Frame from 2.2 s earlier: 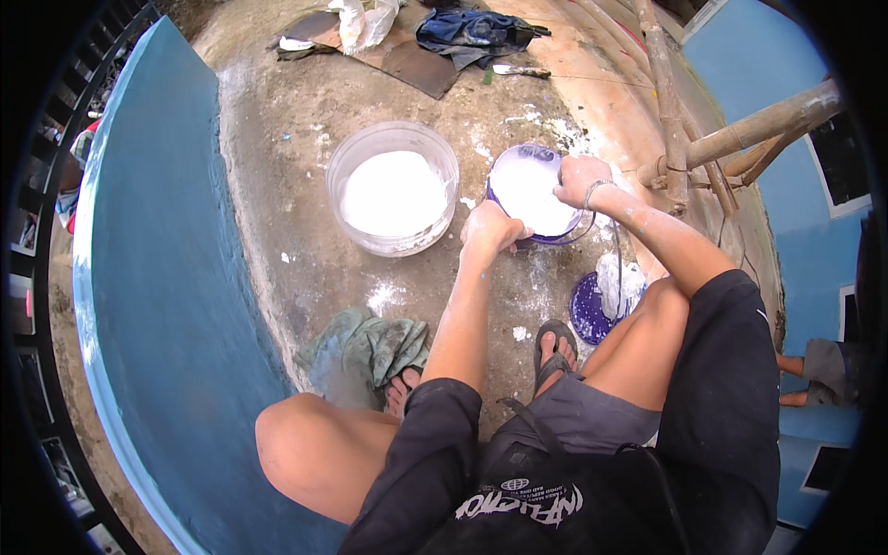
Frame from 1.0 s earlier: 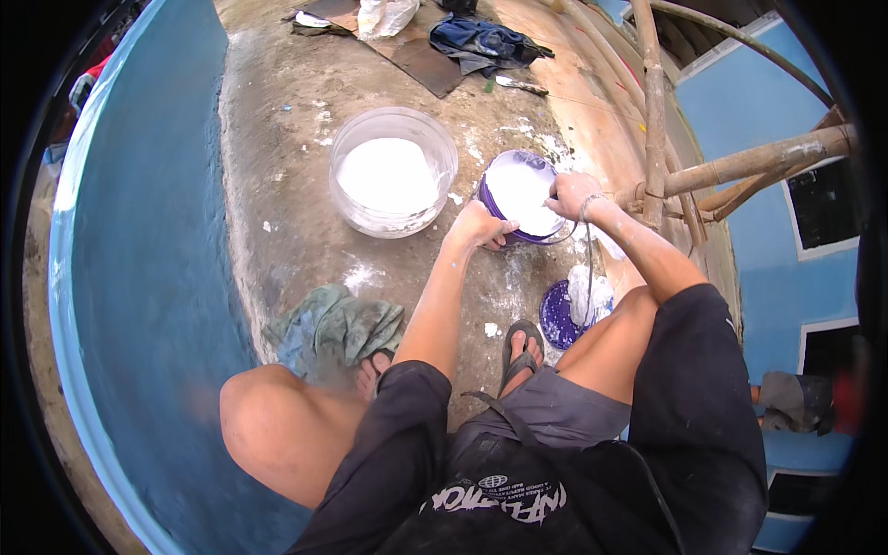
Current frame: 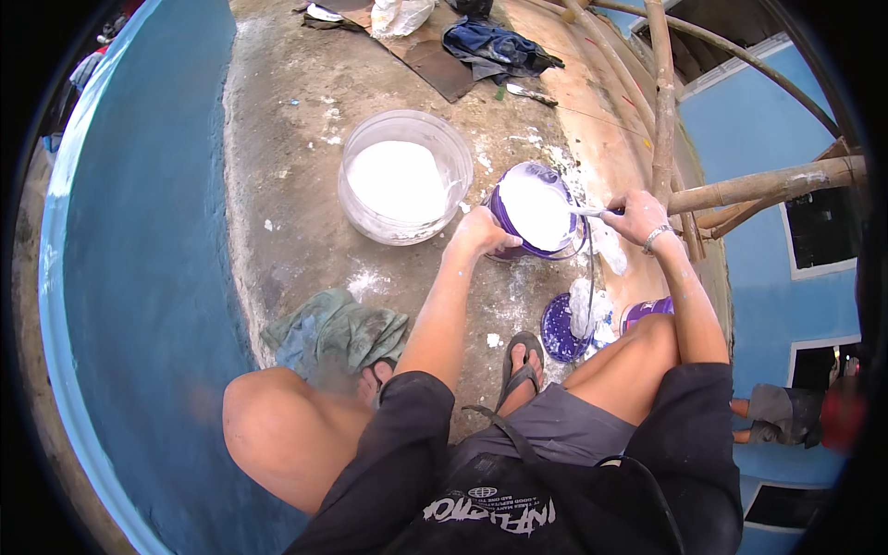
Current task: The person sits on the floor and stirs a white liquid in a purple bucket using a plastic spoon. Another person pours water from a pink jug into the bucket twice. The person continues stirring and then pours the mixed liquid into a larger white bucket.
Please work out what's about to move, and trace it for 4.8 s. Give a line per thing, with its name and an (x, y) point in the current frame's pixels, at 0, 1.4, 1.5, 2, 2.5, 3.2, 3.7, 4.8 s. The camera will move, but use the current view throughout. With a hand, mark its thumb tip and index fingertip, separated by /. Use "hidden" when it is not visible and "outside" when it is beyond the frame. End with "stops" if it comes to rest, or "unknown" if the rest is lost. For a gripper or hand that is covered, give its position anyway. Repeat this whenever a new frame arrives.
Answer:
long-handled plastic spoon: (580, 211) (571, 207) (568, 199) (538, 226) (577, 208) (568, 236) (598, 194) (564, 229)
left hand: (514, 244)/(498, 238) (504, 251)/(478, 227) (510, 249)/(483, 229) (509, 253)/(481, 229) (513, 257)/(485, 234) (508, 258)/(497, 237) (525, 267)/(490, 212) (518, 268)/(487, 213)
right hand: (610, 208)/(616, 206) (582, 217)/(585, 218) (576, 218)/(578, 220) (540, 233)/(543, 229) (604, 228)/(608, 226) (575, 235)/(574, 242) (634, 222)/(630, 229) (568, 227)/(576, 230)

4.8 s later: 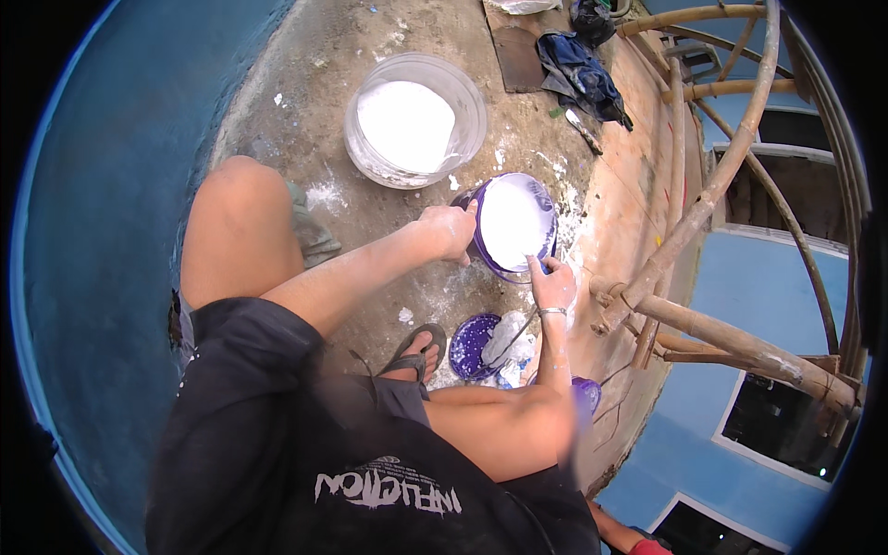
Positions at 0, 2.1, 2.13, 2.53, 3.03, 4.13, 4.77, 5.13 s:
long-handled plastic spoon: (530, 258) (534, 256) (533, 256) (543, 258) (544, 260) (544, 261) (537, 244) (512, 250)
left hand: (464, 263)/(468, 199) (447, 263)/(460, 205) (446, 257)/(462, 203) (442, 241)/(468, 194) (441, 240)/(468, 196) (443, 239)/(466, 198) (449, 254)/(463, 198) (449, 255)/(464, 200)
right hand: (535, 258)/(542, 266) (546, 290)/(548, 291) (547, 289)/(549, 291) (557, 290)/(558, 294) (557, 290)/(559, 294) (555, 287)/(559, 290) (535, 246)/(540, 250) (510, 250)/(519, 252)

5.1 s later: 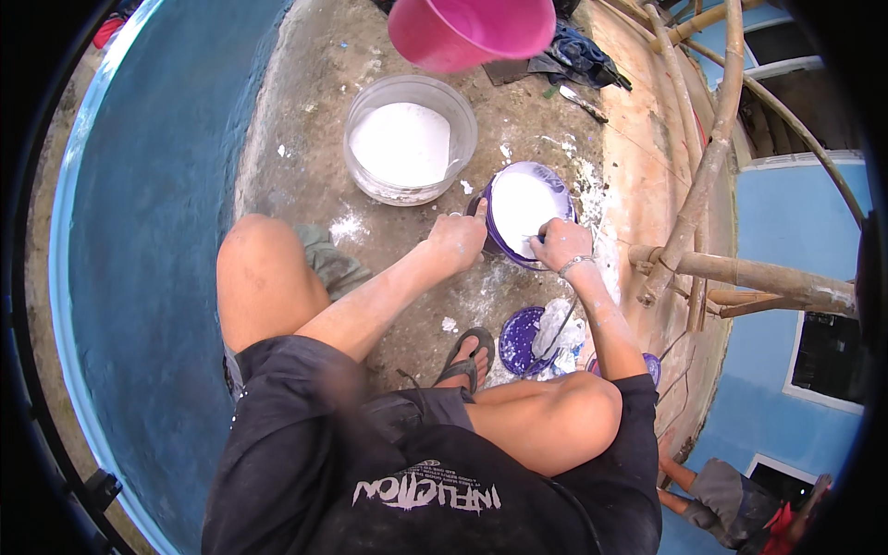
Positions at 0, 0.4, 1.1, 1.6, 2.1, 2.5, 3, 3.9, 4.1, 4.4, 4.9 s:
long-handled plastic spoon: (536, 239) (546, 207) (557, 208) (549, 235) (535, 231) (554, 213) (542, 237) (556, 215) (530, 209) (546, 235) (531, 221)
left hand: (474, 258)/(476, 202) (477, 257)/(482, 204) (480, 258)/(483, 201) (483, 253)/(483, 202) (482, 254)/(483, 209) (483, 257)/(483, 209) (482, 254)/(484, 218) (482, 256)/(485, 217) (482, 255)/(486, 227) (483, 253)/(486, 214) (485, 255)/(489, 217)
right hand: (534, 240)/(544, 239) (545, 209)/(555, 209) (552, 216)/(564, 215) (546, 235)/(557, 235) (531, 230)/(543, 231) (551, 218)/(565, 219) (541, 239)/(552, 237) (551, 218)/(567, 222) (524, 212)/(539, 214) (543, 236)/(556, 237) (527, 224)/(540, 225)

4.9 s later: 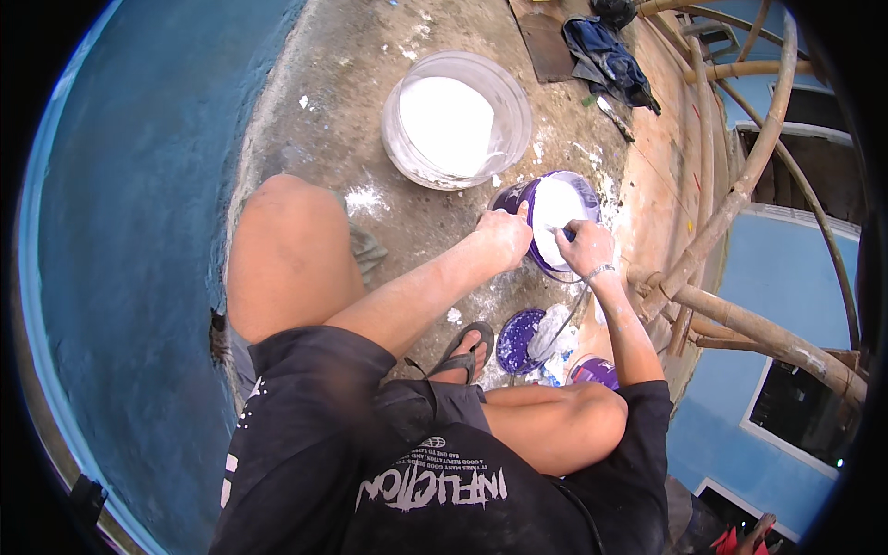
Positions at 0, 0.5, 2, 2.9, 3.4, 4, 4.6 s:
long-handled plastic spoon: (559, 230) (568, 217) (610, 245) (590, 240) (570, 248) (582, 227) (574, 256)
right hand: (556, 233)/(566, 235) (566, 220)/(577, 224) (633, 279)/(628, 288) (599, 251)/(604, 251) (569, 248)/(577, 252) (589, 236)/(595, 238) (581, 256)/(583, 259)

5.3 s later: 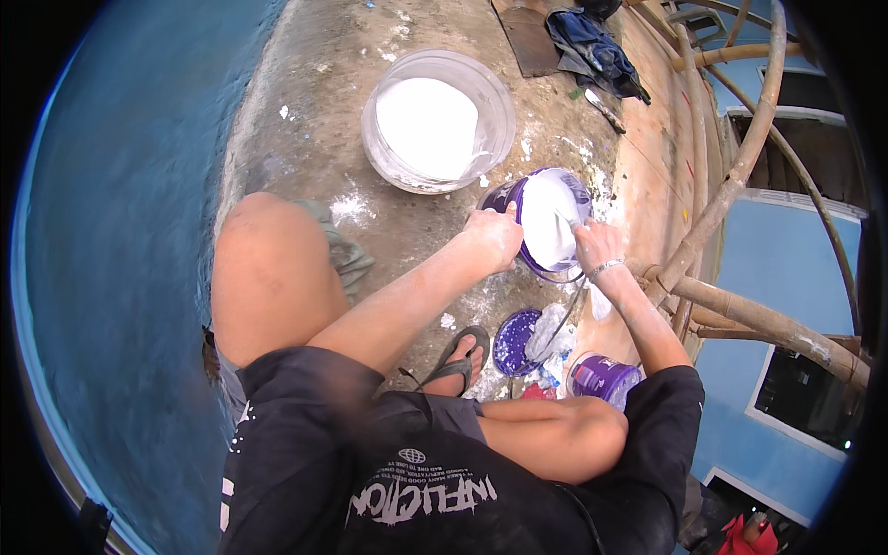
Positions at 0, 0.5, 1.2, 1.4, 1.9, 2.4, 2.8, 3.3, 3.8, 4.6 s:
long-handled plastic spoon: (570, 223) (561, 240) (564, 224) (552, 223) (582, 244) (569, 215) (554, 242) (588, 251) (568, 227) (585, 247)
left hand: (504, 265)/(506, 228) (505, 267)/(507, 232) (506, 267)/(507, 225) (507, 268)/(511, 224) (508, 272)/(507, 207) (509, 271)/(507, 207) (508, 270)/(507, 207) (509, 270)/(508, 207) (508, 269)/(506, 213) (516, 244)/(509, 206)
right hand: (581, 238)/(577, 231) (567, 243)/(564, 247) (562, 228)/(569, 229) (551, 224)/(556, 223) (591, 248)/(589, 246) (580, 229)/(577, 229) (555, 242)/(554, 245) (599, 258)/(596, 262) (574, 239)/(576, 239) (595, 252)/(592, 260)

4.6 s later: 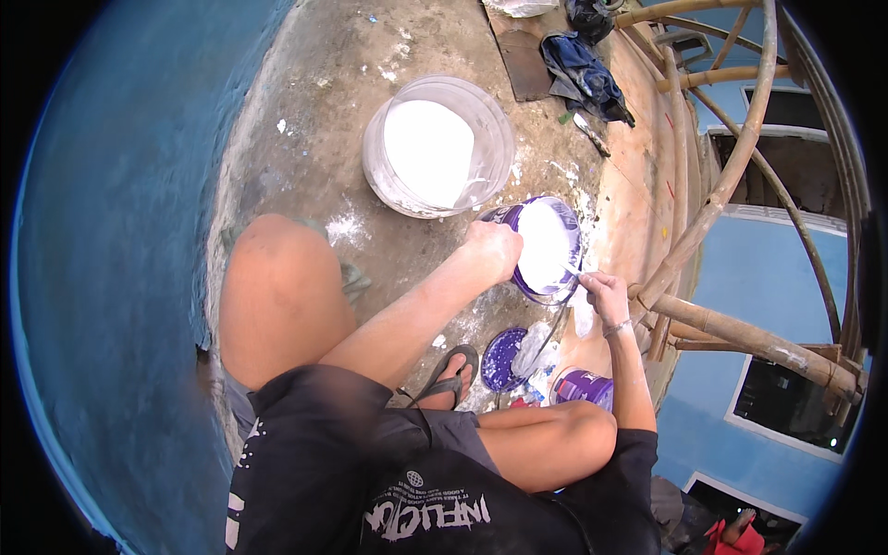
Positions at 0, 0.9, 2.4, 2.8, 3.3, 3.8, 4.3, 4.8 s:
long-handled plastic spoon: (573, 271) (531, 247) (544, 257) (557, 269) (553, 234) (545, 267) (558, 267) (558, 236)
left hand: (510, 268)/(503, 232) (501, 270)/(506, 223) (485, 280)/(492, 250) (486, 277)/(493, 249) (484, 279)/(489, 258) (483, 279)/(487, 264) (481, 282)/(484, 270) (475, 282)/(478, 271)
right hand: (583, 276)/(579, 283) (531, 249)/(538, 250) (545, 262)/(549, 269) (555, 268)/(563, 271) (558, 243)/(566, 247) (545, 267)/(551, 266) (554, 267)/(563, 271) (568, 248)/(572, 249)

